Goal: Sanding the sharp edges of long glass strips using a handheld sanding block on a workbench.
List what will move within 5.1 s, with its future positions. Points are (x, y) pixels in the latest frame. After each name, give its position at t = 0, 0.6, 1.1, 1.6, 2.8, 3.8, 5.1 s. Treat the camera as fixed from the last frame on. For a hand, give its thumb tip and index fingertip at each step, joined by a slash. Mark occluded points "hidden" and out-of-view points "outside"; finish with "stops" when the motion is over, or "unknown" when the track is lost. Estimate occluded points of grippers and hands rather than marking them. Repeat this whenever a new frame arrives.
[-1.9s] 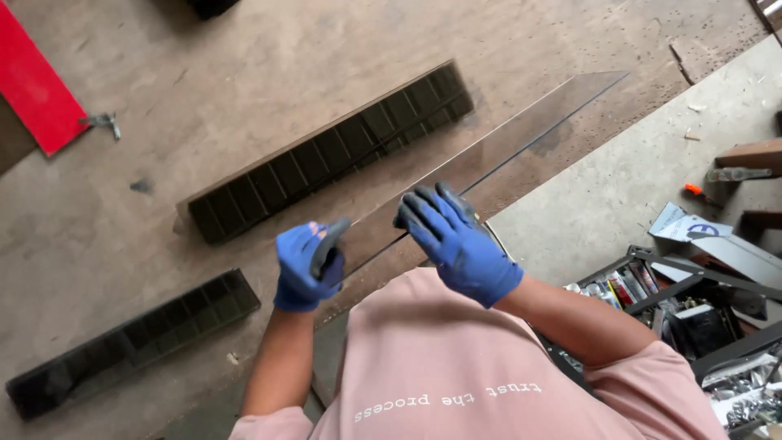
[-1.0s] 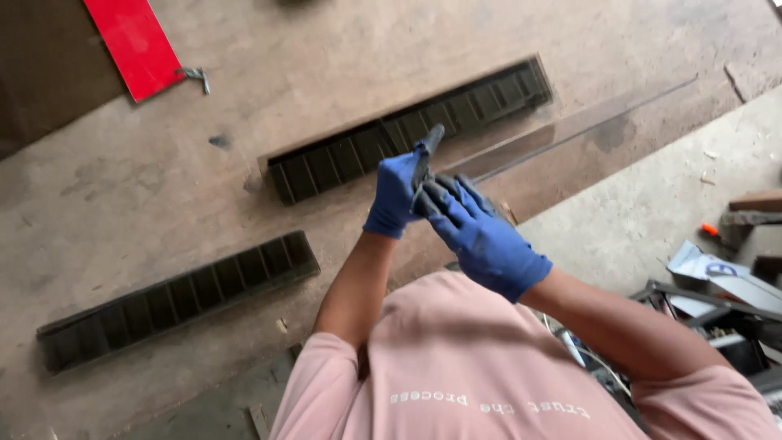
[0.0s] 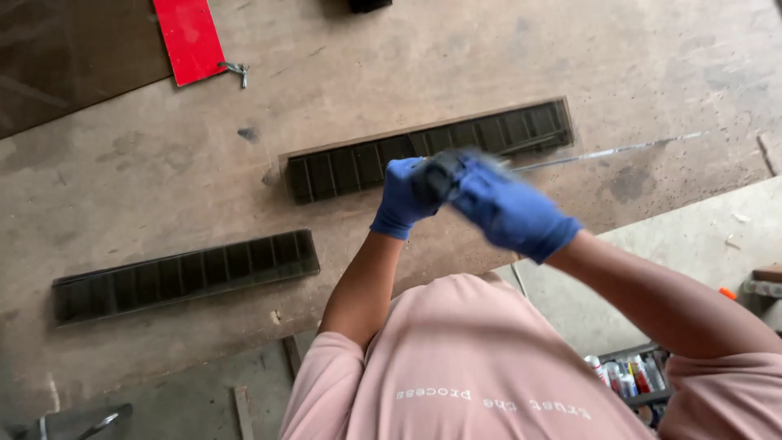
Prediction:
long tinted glass strip: (568, 160) (556, 171) (558, 191) (561, 179) (387, 211) (182, 276) (181, 280)
dark sandpaper piece: (437, 175) (554, 167) (673, 149) (683, 146) (557, 205) (324, 249) (400, 236)
left hand: (444, 183)/(426, 194) (453, 182)/(434, 204) (472, 207)/(447, 214) (486, 188)/(471, 194) (195, 236)/(192, 211) (29, 302)/(14, 301) (100, 325)/(99, 291)
right hand: (464, 197)/(446, 188) (571, 193)/(558, 164) (702, 164)/(690, 133) (712, 156)/(695, 134) (556, 210)/(548, 188) (318, 258)/(306, 241) (259, 293)/(229, 246)

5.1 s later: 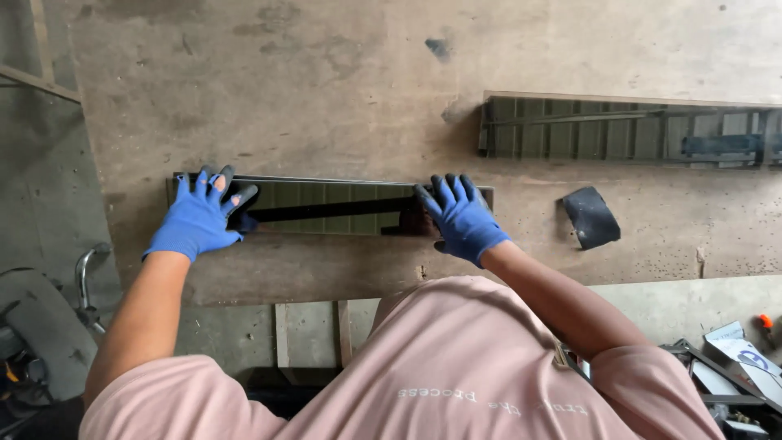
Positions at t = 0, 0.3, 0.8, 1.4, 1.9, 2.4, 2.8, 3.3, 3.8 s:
long tinted glass strip: (641, 131) (641, 131) (641, 131) (641, 131) (641, 131) (641, 131) (641, 131) (641, 131) (664, 121)
left hand: (247, 237)/(239, 196) (240, 226)/(241, 191) (156, 175)/(154, 173) (176, 168)/(154, 171) (228, 232)/(228, 191) (227, 228)/(229, 195) (227, 221)/(231, 194) (244, 202)/(223, 164) (501, 82)/(480, 87)
right hand: (438, 246)/(421, 187) (441, 240)/(419, 192) (480, 206)/(499, 184) (473, 212)/(489, 189) (429, 244)/(405, 188) (435, 236)/(413, 185) (437, 241)/(413, 182) (476, 223)/(505, 166) (682, 199)/(700, 184)

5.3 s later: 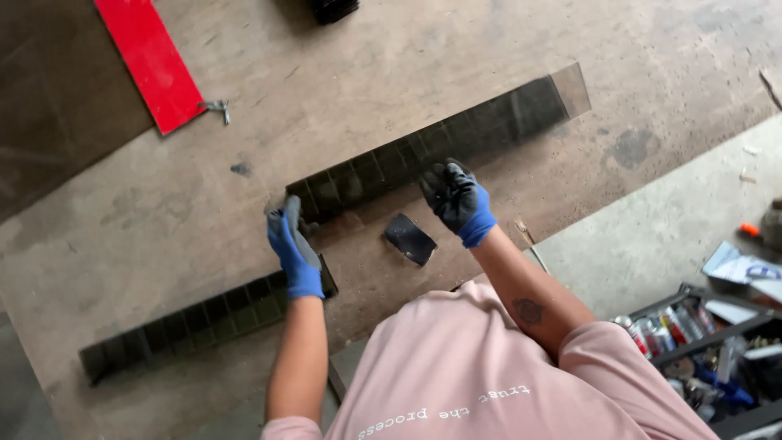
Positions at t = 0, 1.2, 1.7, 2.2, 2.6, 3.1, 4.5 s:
long tinted glass strip: (434, 153) (603, 107) (609, 123) (610, 121) (625, 116) (610, 121) (573, 141)
dark sandpaper piece: (409, 240) hidden (605, 151) (477, 162) (513, 162) (604, 115) (755, 53)
left hand: (293, 202)/(288, 200) (505, 157)/(526, 106) (503, 192)/(506, 171) (485, 204)/(495, 184) (478, 192)/(481, 185) (499, 184)/(495, 178) (442, 195)/(435, 186)
right hand: (448, 166)/(446, 162) (411, 236)/(418, 200) (572, 164)/(564, 138) (482, 176)/(464, 159) (496, 176)/(480, 158) (609, 119)/(592, 92) outside/(756, 30)

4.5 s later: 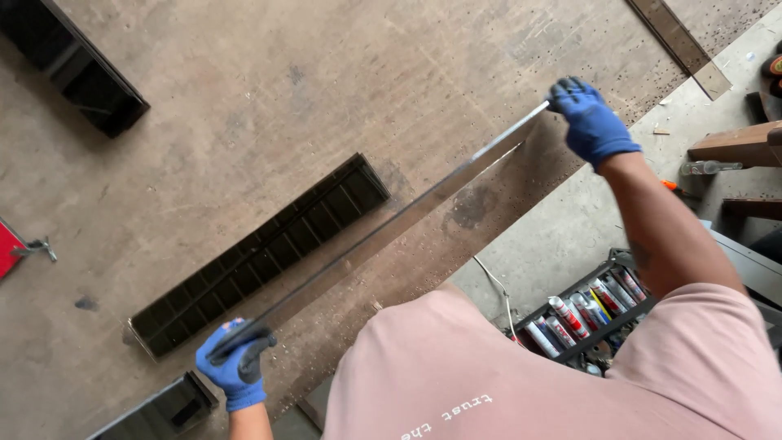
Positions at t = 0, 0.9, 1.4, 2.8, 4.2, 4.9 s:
long tinted glass strip: (397, 220) (391, 249) (391, 256) (382, 257) (310, 351) (331, 336)
dark sandpaper piece: (558, 98) (549, 114) (558, 124) (496, 169) (245, 378) (269, 350)
left hand: (249, 332)/(238, 326) (270, 352)/(254, 351) (268, 348)/(250, 369) (248, 352)/(234, 348) (227, 376)/(221, 355) (249, 364)/(234, 345)
right hand: (587, 117)/(551, 77) (585, 135)/(540, 105) (579, 132)/(542, 115) (535, 172)/(491, 163) (274, 399)/(231, 382) (297, 371)/(256, 353)

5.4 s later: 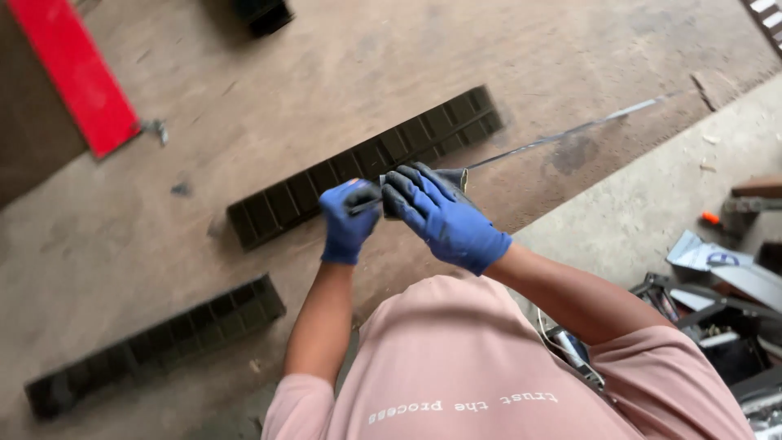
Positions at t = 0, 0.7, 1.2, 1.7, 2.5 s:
long tinted glass strip: (501, 156) (502, 154) (512, 148) (470, 165) (438, 230)
dark sandpaper piece: (428, 186) (676, 81) (706, 91) (639, 114) (478, 300)
left hand: (377, 198)/(380, 203) (362, 170)/(361, 199) (359, 199)/(352, 216) (335, 231)/(338, 217) (326, 280)/(342, 271)
right hand: (418, 208)/(391, 187) (689, 95)/(671, 71) (719, 95)/(703, 72) (646, 117)/(626, 105) (499, 300)/(468, 263)

